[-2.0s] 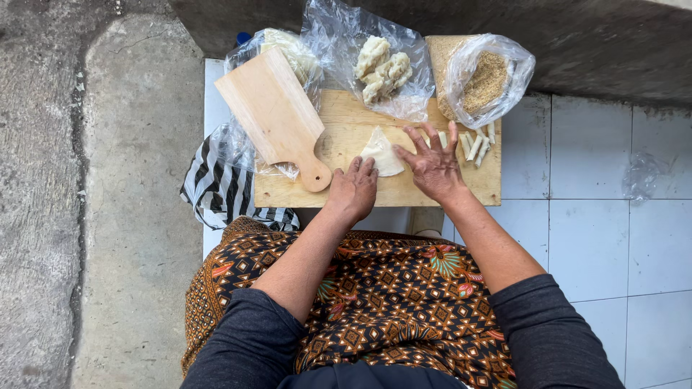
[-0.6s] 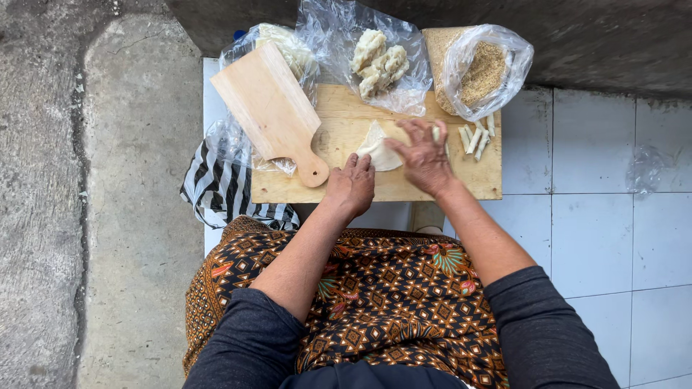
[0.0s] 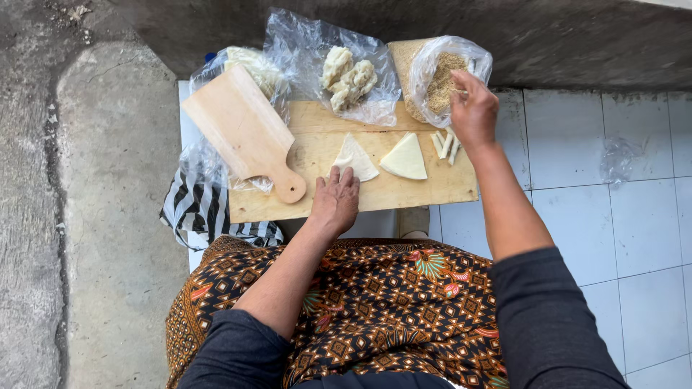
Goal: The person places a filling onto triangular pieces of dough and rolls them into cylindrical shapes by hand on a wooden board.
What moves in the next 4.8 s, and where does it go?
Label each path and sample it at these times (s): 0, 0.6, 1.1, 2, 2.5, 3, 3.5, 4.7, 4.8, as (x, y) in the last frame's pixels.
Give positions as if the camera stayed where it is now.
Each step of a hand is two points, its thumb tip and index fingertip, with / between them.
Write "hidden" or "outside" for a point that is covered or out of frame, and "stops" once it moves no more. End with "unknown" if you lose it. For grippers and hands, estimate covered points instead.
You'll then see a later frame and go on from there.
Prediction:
left hand: (346, 198)/(353, 176) (351, 204)/(352, 180) (337, 192)/(335, 185) (334, 180)/(334, 172) (332, 179)/(332, 171) (337, 177)/(332, 172) (340, 173)/(337, 166) (341, 169)/(341, 163) (342, 167)/(342, 162)
right hand: (450, 94)/(452, 75) (452, 79)/(463, 63) (365, 157)/(366, 140) (359, 167)/(351, 157) (370, 146)/(369, 136) (440, 95)/(438, 86) (371, 154)/(372, 145) (445, 90)/(445, 83) (451, 78)/(450, 77)

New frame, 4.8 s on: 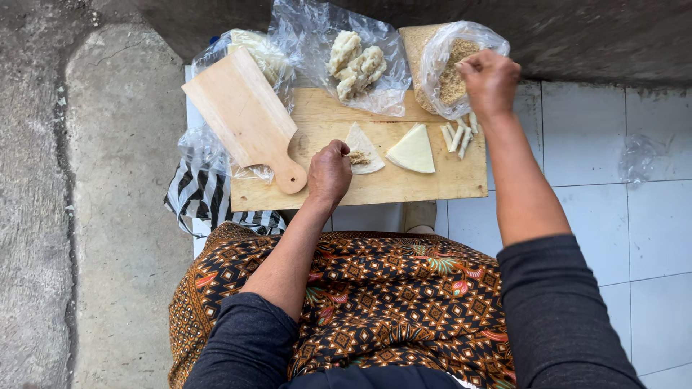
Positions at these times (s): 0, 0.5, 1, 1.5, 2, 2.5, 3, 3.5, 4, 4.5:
left hand: (345, 157)/(345, 151) (345, 157)/(344, 150) (345, 155)/(346, 144) (339, 155)/(339, 146) (352, 161)/(347, 144) (354, 165)/(350, 145) (354, 166)/(354, 148) (356, 166)/(360, 165) (357, 177)/(358, 167) (354, 165)/(357, 164)
right hand: (462, 63)/(460, 62) (464, 83)/(462, 68) (378, 169)/(389, 166) (377, 166)/(385, 161) (371, 166)/(373, 157) (375, 170)/(369, 155) (374, 170)/(367, 158) (376, 176)/(366, 167) (371, 162)/(372, 152) (374, 174)/(370, 164)

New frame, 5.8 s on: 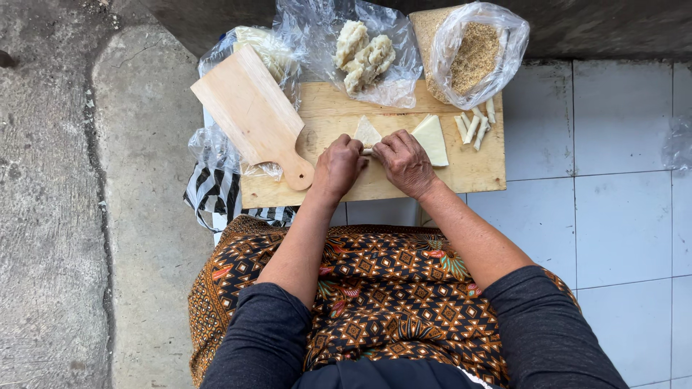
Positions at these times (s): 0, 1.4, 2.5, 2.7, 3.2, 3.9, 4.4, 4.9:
triangular dough wrapper: (368, 143) (368, 138) (370, 135) (368, 134) (367, 131) (361, 126) (366, 117) (485, 129)
left hand: (363, 162)/(358, 153) (361, 143)/(360, 141) (358, 156)/(360, 148) (354, 148)/(358, 143) (356, 144)/(363, 132) (360, 149)/(358, 126) (330, 122)/(331, 107) (329, 113)/(329, 101)
right hand: (379, 153)/(379, 149) (379, 142)/(381, 140) (381, 146)/(380, 137) (381, 143)/(379, 136) (376, 153)/(375, 132) (372, 144)/(371, 118) (367, 128)/(372, 114) (486, 127)/(490, 130)

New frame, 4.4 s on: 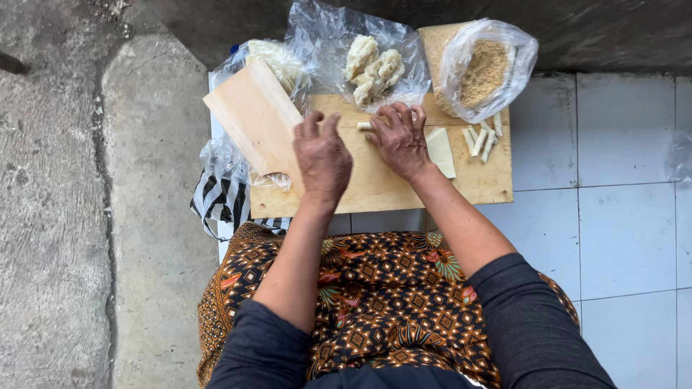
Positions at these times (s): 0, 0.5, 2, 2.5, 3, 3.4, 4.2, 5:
triangular dough wrapper: (369, 126) (483, 139) (489, 147) stops
left hand: (333, 130)/(334, 116) (334, 122)/(334, 111) (350, 178)/(354, 165) (359, 184)/(360, 177) (361, 182)/(365, 160) (359, 182)/(359, 173) stops
right hand: (369, 137)/(373, 123) (484, 137)/(487, 139) (396, 155)/(387, 144) (387, 118)/(370, 92) (414, 141)/(388, 135) (389, 150)/(376, 123) (405, 150)/(382, 143) (411, 134)/(388, 127)

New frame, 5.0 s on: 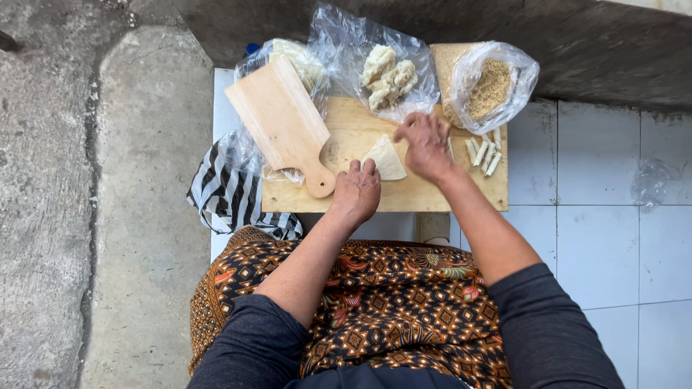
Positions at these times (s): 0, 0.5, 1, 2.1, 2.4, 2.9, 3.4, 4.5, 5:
left hand: (367, 188)/(368, 180) (367, 190)/(368, 178) (370, 187)/(369, 180) (372, 193)/(370, 179) (373, 195)/(371, 173) (371, 194)/(365, 177) (371, 193)/(366, 175) (354, 176)/(356, 165) (354, 177)/(356, 165)
right hand: (419, 147)/(398, 139) (409, 180)/(387, 150) (412, 158)/(390, 136) (405, 177)/(391, 161) (412, 174)/(399, 162) (464, 92)/(481, 69) (482, 84)/(497, 69) (390, 166)/(387, 153) (387, 166)/(383, 156)

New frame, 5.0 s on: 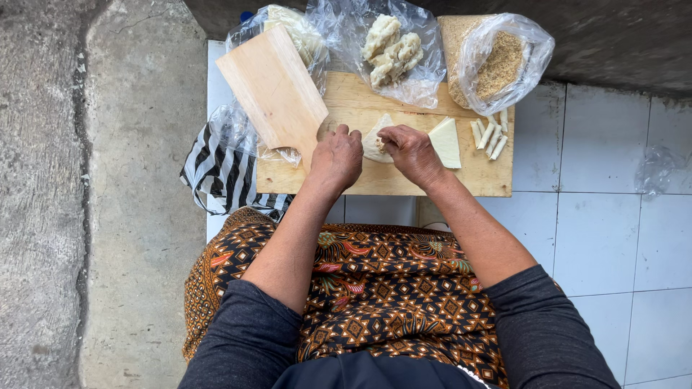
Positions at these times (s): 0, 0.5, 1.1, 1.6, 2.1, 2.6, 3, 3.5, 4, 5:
left hand: (349, 155)/(352, 142) (352, 157)/(354, 153) (349, 157)/(350, 150) (349, 154)/(349, 147) (347, 156)/(349, 149) (347, 153)/(349, 143) (344, 149)/(343, 140) (356, 141)/(357, 137) (364, 140)/(364, 129) (367, 146)/(371, 144)
right hand: (384, 143)/(380, 133) (488, 58)/(493, 47) (456, 89)/(459, 82) (376, 139)/(372, 130) (450, 86)/(453, 80) (486, 69)/(472, 57) (396, 154)/(406, 152) (388, 157)/(400, 153) (383, 153)/(388, 145) (387, 156)/(386, 149)

